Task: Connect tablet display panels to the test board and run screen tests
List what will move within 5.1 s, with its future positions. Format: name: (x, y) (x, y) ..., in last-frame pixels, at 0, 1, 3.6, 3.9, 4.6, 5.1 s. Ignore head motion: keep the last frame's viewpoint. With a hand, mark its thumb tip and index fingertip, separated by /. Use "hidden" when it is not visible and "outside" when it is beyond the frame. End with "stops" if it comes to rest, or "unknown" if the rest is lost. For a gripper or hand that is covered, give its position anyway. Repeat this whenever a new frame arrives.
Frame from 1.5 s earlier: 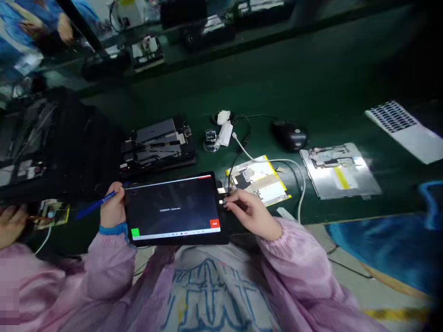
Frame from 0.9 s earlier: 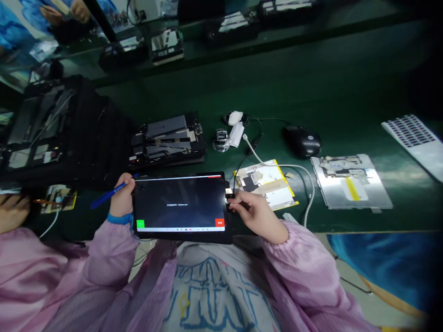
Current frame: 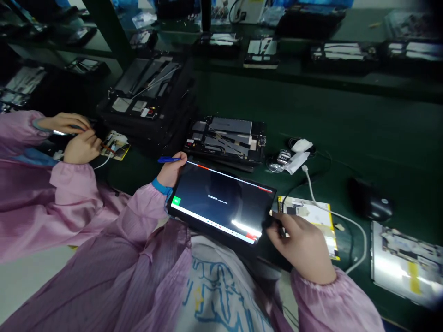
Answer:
black cable with plug: (274, 219) (276, 179) stops
left hand: (189, 159)/(182, 162) (190, 155)/(183, 162) (185, 153)/(181, 159) stops
right hand: (277, 222)/(274, 223) (224, 240)/(229, 227) unknown

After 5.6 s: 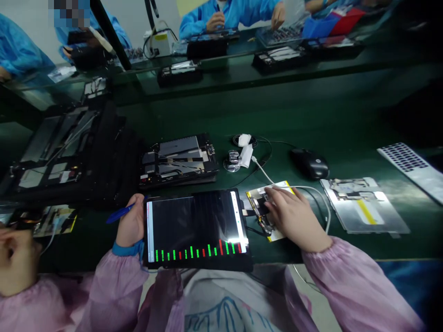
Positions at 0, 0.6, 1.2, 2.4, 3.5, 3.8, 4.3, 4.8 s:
tablet display panel: (196, 227) (194, 229) (195, 229) (195, 229) (206, 239) (198, 233) (198, 227) (198, 227)
blue pen: (120, 214) (123, 212) (122, 212) (123, 215) (103, 311) (121, 292) (171, 263) (180, 249)
left hand: (143, 193)/(141, 201) (140, 195)/(139, 202) (140, 196)/(140, 201) (144, 201)/(139, 204) (64, 234)/(41, 257) (144, 267)/(124, 287) (193, 255)/(195, 258) (216, 244)/(203, 248)
right hand: (268, 203)/(264, 191) (267, 214)/(255, 214) (268, 221)/(251, 214) (266, 216)/(265, 218) (263, 237)/(246, 227) (253, 241)/(242, 229) (219, 249)/(206, 232) (240, 171)/(239, 180)

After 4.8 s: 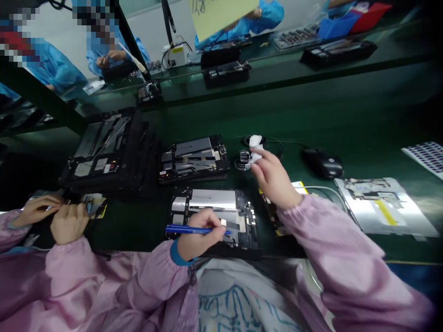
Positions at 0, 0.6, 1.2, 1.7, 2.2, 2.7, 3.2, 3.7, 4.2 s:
tablet display panel: (213, 214) (213, 214) (213, 214) (197, 218) (195, 103) (159, 119) stops
tablet display panel: (192, 158) (192, 158) (192, 158) (192, 158) (192, 158) (192, 158) (183, 161) (214, 234) (209, 232)
blue pen: (196, 231) (213, 234) (205, 237) (136, 227) (137, 215) (145, 214) (141, 218) (141, 233) (156, 236)
left hand: (227, 228)/(216, 232) (241, 237)/(232, 238) (231, 242)/(221, 241) (141, 218)/(142, 226) (139, 209)/(147, 216) (149, 208)/(154, 216) (149, 206)/(157, 206) (160, 217)/(158, 221) (173, 221)/(168, 223)
right hand: (250, 167)/(249, 176) (239, 186)/(240, 186) (228, 241)/(227, 243) (241, 227)/(248, 200) (232, 106)/(236, 96) (205, 140)/(214, 137) (200, 140)/(206, 139) (246, 209)/(243, 196) (226, 228)/(227, 208)

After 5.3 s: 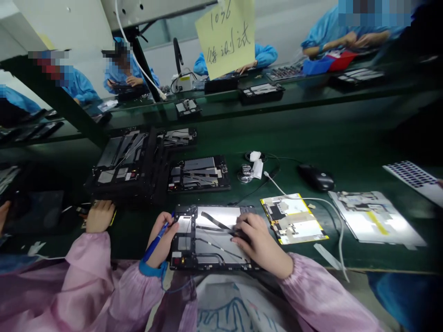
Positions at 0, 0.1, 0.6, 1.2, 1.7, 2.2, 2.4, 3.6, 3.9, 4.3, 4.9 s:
tablet display panel: (213, 238) (212, 237) (208, 211) (217, 238) (218, 235) (250, 240) stops
blue pen: (158, 239) (157, 241) (158, 238) (159, 234) (173, 222) (274, 216) (271, 216) (265, 217) stops
right hand: (233, 237)/(235, 233) (238, 240)/(238, 240) (261, 225)/(240, 221) (265, 229)/(253, 223) (286, 211)/(276, 212) (285, 217)/(282, 206) (277, 229)/(277, 209) (277, 229)/(279, 212) stops

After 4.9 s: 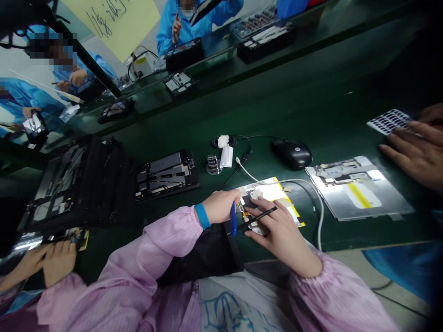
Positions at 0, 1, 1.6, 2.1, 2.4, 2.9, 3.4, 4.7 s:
blue pen: (233, 216) (238, 214) (237, 215) (239, 234) (244, 231) (251, 229) (254, 234) (252, 230)
left hand: (235, 210)/(236, 207) (239, 208)/(239, 204) (240, 203)/(237, 201) (247, 217)/(243, 217) (244, 219)/(246, 217) (244, 215)/(247, 212) stops
right hand: (246, 228)/(245, 210) (247, 227)/(243, 210) (245, 228)/(245, 210) (265, 215)/(259, 212) (256, 223)/(251, 214) (256, 224)/(252, 214) (253, 224)/(248, 212) (254, 225)/(248, 213)

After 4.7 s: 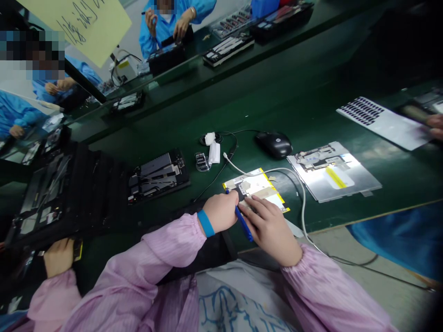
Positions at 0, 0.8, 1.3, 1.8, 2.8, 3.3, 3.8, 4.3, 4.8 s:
tablet display panel: (208, 252) (208, 252) (208, 252) (208, 252) (182, 244) (185, 249) (185, 247) (180, 252) (175, 255)
blue pen: (243, 221) (240, 220) (243, 222) (243, 222) (140, 241) (112, 253) (122, 242) (125, 243) (126, 245)
left hand: (236, 210)/(236, 206) (235, 210)/(236, 207) (236, 210)/(236, 206) (236, 210)/(236, 206) (148, 218)/(140, 225) (128, 232)/(125, 239) (136, 222)/(136, 231) (137, 224)/(136, 234) (135, 225)/(137, 235)
right hand: (243, 217)/(237, 206) (242, 218)/(238, 206) (241, 217)/(238, 205) (242, 218)/(238, 206) (239, 206)/(242, 192) (235, 199)/(239, 185) (195, 238)/(200, 233) (183, 266)/(176, 246) (170, 288)/(158, 265)

